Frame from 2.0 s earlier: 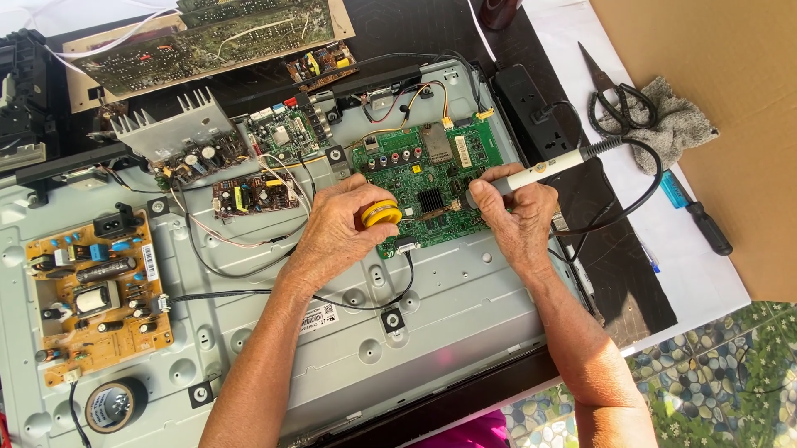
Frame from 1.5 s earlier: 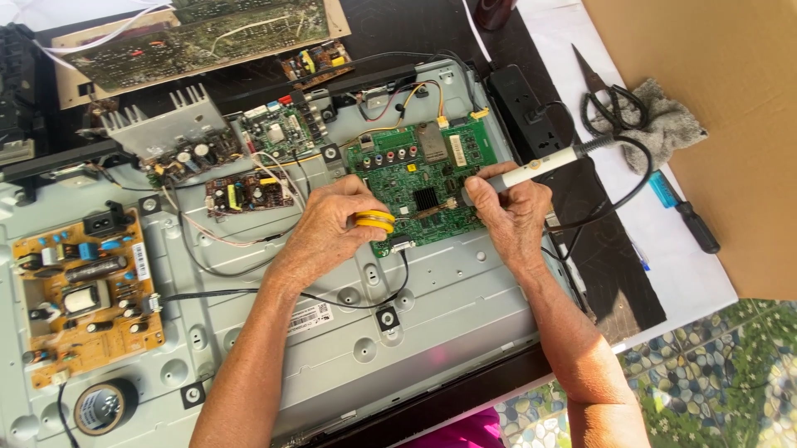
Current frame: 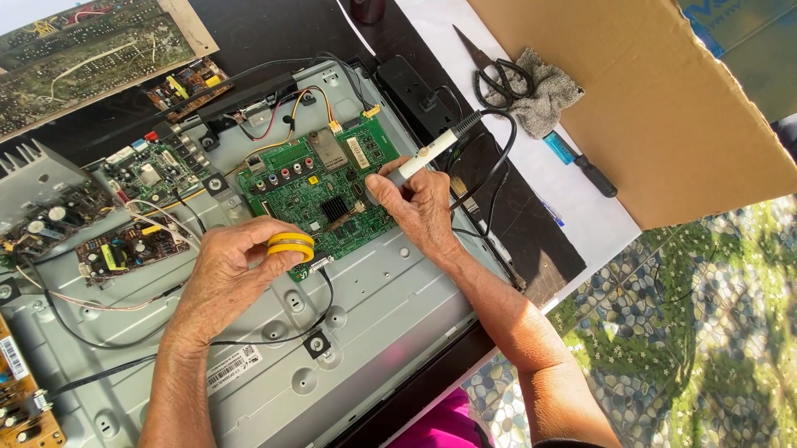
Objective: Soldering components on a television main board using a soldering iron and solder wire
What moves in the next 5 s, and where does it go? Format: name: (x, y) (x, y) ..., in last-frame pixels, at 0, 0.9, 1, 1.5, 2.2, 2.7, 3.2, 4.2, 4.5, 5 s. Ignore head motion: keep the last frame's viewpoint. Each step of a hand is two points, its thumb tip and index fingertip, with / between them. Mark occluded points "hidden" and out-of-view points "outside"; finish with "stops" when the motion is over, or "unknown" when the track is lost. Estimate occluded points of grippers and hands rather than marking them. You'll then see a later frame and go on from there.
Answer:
white soldering iron: (408, 168) (409, 169) (409, 167) (414, 172) (421, 205) (415, 209) (412, 213) (418, 215) stops
yellow solder wire spool: (290, 248) (292, 247) (291, 248) (285, 240) (288, 241) (287, 239) (277, 234) stops
left hand: (305, 255)/(308, 242) (309, 254)/(303, 248) (307, 252)/(301, 249) (300, 245)/(291, 247) (301, 244)/(296, 244) (300, 245)/(294, 244) (291, 238)/(287, 234) (292, 229)/(287, 228) (298, 234)/(292, 232) (290, 229)/(284, 231)
right hand: (370, 176)/(377, 180) (372, 175)/(377, 181) (372, 175)/(377, 181) (368, 181)/(374, 185) (369, 205)/(373, 207) (362, 210)/(365, 206) (358, 212)/(358, 209) (368, 214)/(372, 210) stops

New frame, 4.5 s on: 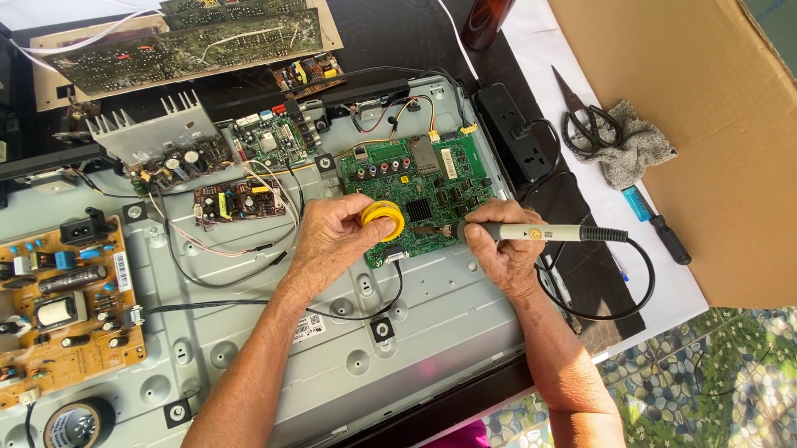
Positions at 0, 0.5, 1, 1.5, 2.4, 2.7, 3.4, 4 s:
white soldering iron: (517, 231) (514, 231) (512, 232) (512, 231) (489, 209) stops
yellow solder wire spool: (382, 220) (378, 217) (379, 216) (378, 217) (362, 206) stops
left hand: (397, 222)/(390, 220) (388, 217)/(380, 217) (390, 218)/(382, 217) (387, 219)/(379, 217) (376, 201)/(366, 209) (375, 203)/(367, 211) stops
right hand: (469, 220)/(469, 220) (467, 220)/(469, 220) (464, 220)/(466, 221) (463, 218)/(466, 219) (433, 200)/(436, 201) (429, 205)/(433, 207) stops

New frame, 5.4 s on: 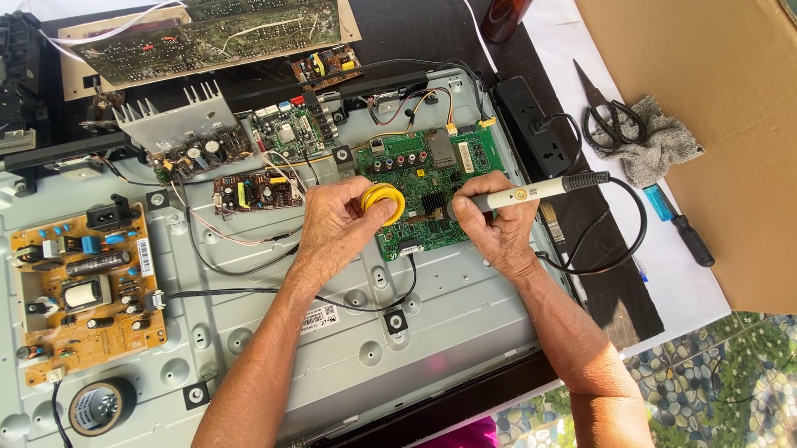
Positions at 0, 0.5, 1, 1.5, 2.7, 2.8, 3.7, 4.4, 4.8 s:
white soldering iron: (506, 198) (506, 198) (505, 217) (511, 209) (507, 203) (507, 202) (505, 194) stops
yellow solder wire spool: (382, 204) (379, 199) (373, 189) (379, 197) stops
left hand: (390, 202)/(382, 210) (388, 195)/(380, 204) (381, 187)/(373, 194) (391, 194)/(379, 200) stops
right hand: (456, 193)/(459, 199) (452, 195)/(459, 199) (447, 209)/(456, 210) (460, 200)/(463, 207) (459, 196)/(461, 203) (457, 196)/(460, 202) stops

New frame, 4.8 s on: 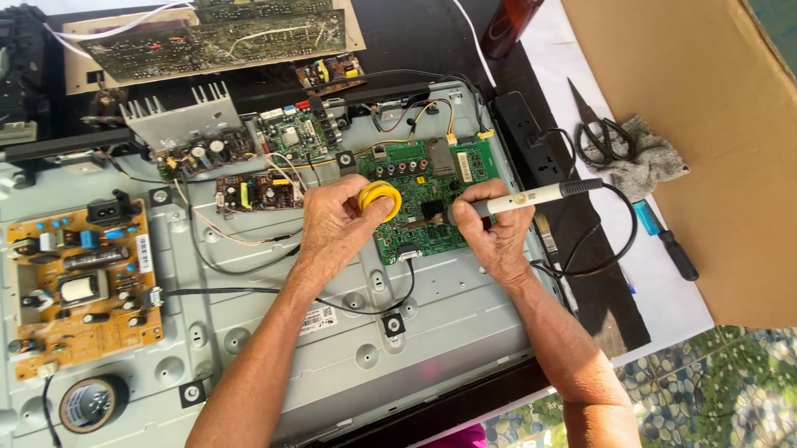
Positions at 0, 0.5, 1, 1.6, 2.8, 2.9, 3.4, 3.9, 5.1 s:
white soldering iron: (504, 203) (500, 184) (491, 177) (491, 178) (493, 181) (493, 181) (492, 178) (491, 168) (502, 161)
yellow solder wire spool: (380, 202) (378, 199) (379, 203) (379, 203) (379, 201) (380, 201) (380, 202) (380, 202) (360, 188)
left hand: (389, 201)/(377, 208) (386, 199)/(375, 204) (388, 200)/(375, 209) (386, 202)/(375, 210) (388, 198)/(377, 208) (388, 199)/(377, 208) (389, 200)/(376, 209) (390, 199)/(374, 210) (374, 179)/(370, 183)
right hand: (456, 199)/(459, 203) (448, 180)/(452, 188) (444, 177)/(449, 186) (446, 180)/(450, 189) (447, 181)/(453, 191) (446, 180)/(451, 192) (446, 181)/(450, 190) (445, 170)/(451, 179) (446, 151)/(448, 145)

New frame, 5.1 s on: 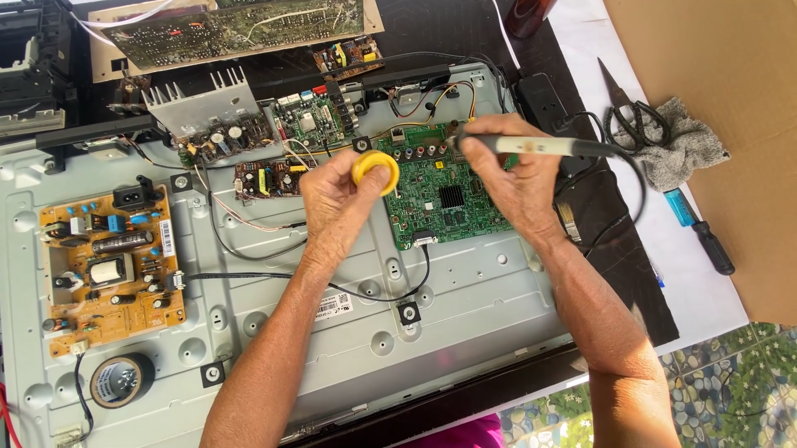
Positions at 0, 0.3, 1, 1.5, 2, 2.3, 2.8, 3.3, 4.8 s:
white soldering iron: (523, 144) (509, 145) (517, 156) (519, 171) (512, 175) (511, 174) (512, 175) (514, 172) (675, 243)
yellow solder wire spool: (375, 173) (339, 156) (384, 180) (399, 195) (396, 194) (398, 193) (399, 192) (400, 191) (194, 423)
left hand: (389, 163)/(385, 167) (349, 146)/(345, 160) (401, 175)/(391, 177) (411, 193)/(399, 199) (408, 192)/(395, 198) (407, 191)/(394, 196) (408, 192)/(397, 197) (408, 191)/(397, 196) (212, 431)/(218, 404)
right hand: (464, 134)/(467, 128) (454, 138)/(457, 136) (460, 136)/(458, 136) (466, 170)/(467, 186) (460, 174)/(462, 189) (462, 173)/(462, 189) (462, 174)/(465, 191) (464, 171)/(465, 187) (669, 225)/(654, 220)

